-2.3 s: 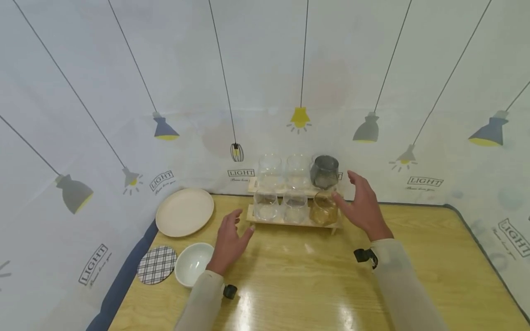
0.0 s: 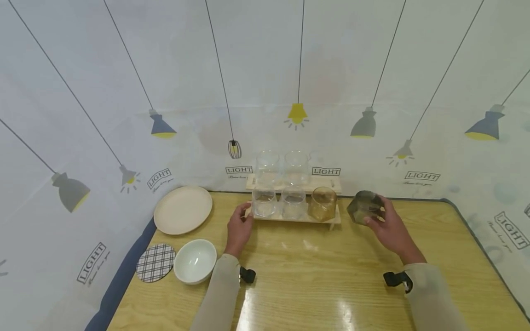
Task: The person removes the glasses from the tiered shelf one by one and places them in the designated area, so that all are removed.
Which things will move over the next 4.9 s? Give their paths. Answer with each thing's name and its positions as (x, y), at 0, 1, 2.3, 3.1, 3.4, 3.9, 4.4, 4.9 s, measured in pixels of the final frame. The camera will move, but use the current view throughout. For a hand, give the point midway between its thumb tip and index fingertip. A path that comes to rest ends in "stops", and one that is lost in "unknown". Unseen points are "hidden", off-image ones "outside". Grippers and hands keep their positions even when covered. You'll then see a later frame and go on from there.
dark grey glass: (364, 208) (362, 221) hidden (360, 219) stops
clear glass: (296, 167) (296, 167) (296, 167) (295, 167) (302, 164) (336, 167) (376, 186) (399, 206)
right hand: (365, 203) (367, 212) (314, 162) (295, 160) (302, 159) (335, 162) (372, 179) (401, 195)

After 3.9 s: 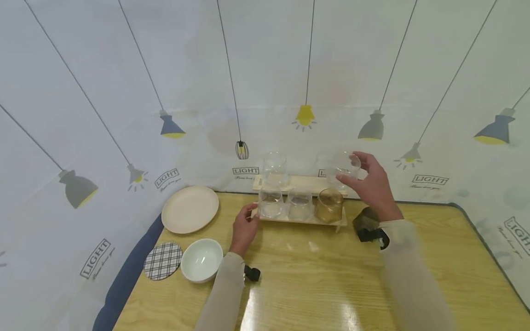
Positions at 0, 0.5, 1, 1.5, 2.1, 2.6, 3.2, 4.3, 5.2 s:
clear glass: (344, 168) (384, 188) (408, 209) (405, 227) stops
right hand: (342, 164) (380, 182) (408, 198) (403, 215) (403, 218) (408, 209) (374, 189) (298, 164) (278, 162)

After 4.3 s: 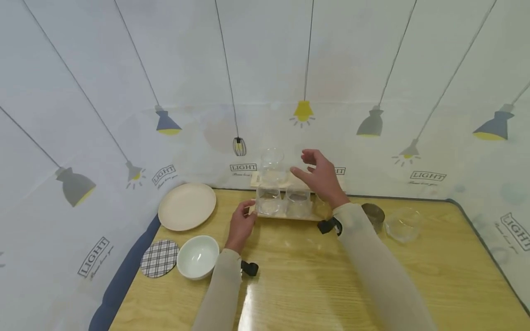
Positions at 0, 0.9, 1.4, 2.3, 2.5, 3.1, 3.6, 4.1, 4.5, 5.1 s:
clear glass: (272, 165) (276, 163) (303, 160) (395, 189) (415, 192) (451, 214) (441, 232) (438, 230) stops
right hand: (297, 161) (276, 159) (301, 158) (394, 183) (415, 187) (448, 205) (440, 221) (439, 218) (447, 208) (417, 197)

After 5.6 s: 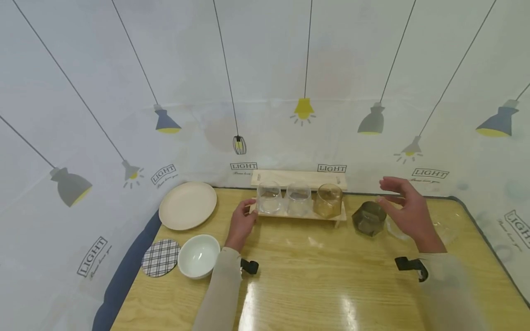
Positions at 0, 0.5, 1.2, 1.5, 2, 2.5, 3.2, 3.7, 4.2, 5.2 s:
amber glass: (328, 201) (328, 201) (328, 201) (333, 207) (353, 226) (371, 244) (373, 247) (376, 251) stops
right hand: (375, 187) (335, 192) (327, 196) (332, 203) (350, 219) (369, 239) (374, 241) (364, 222) (330, 205) (297, 195)

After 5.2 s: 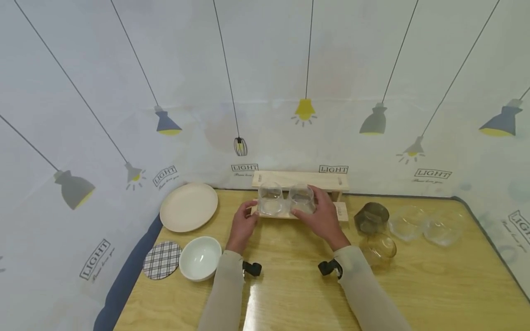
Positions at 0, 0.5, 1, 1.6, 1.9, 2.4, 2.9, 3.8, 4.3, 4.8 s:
clear glass: (301, 200) (316, 204) (343, 215) (399, 242) (423, 247) (423, 255) (419, 256) (420, 261) stops
right hand: (299, 196) (313, 201) (340, 211) (393, 235) (416, 239) (417, 248) (414, 249) (403, 226) (359, 210) (318, 202)

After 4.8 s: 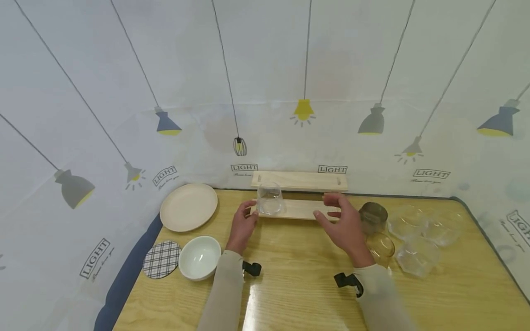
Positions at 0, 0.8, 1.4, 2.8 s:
clear glass: (270, 199) (270, 199) (275, 202) (406, 236)
right hand: (317, 202) (268, 195) (273, 197) (402, 228)

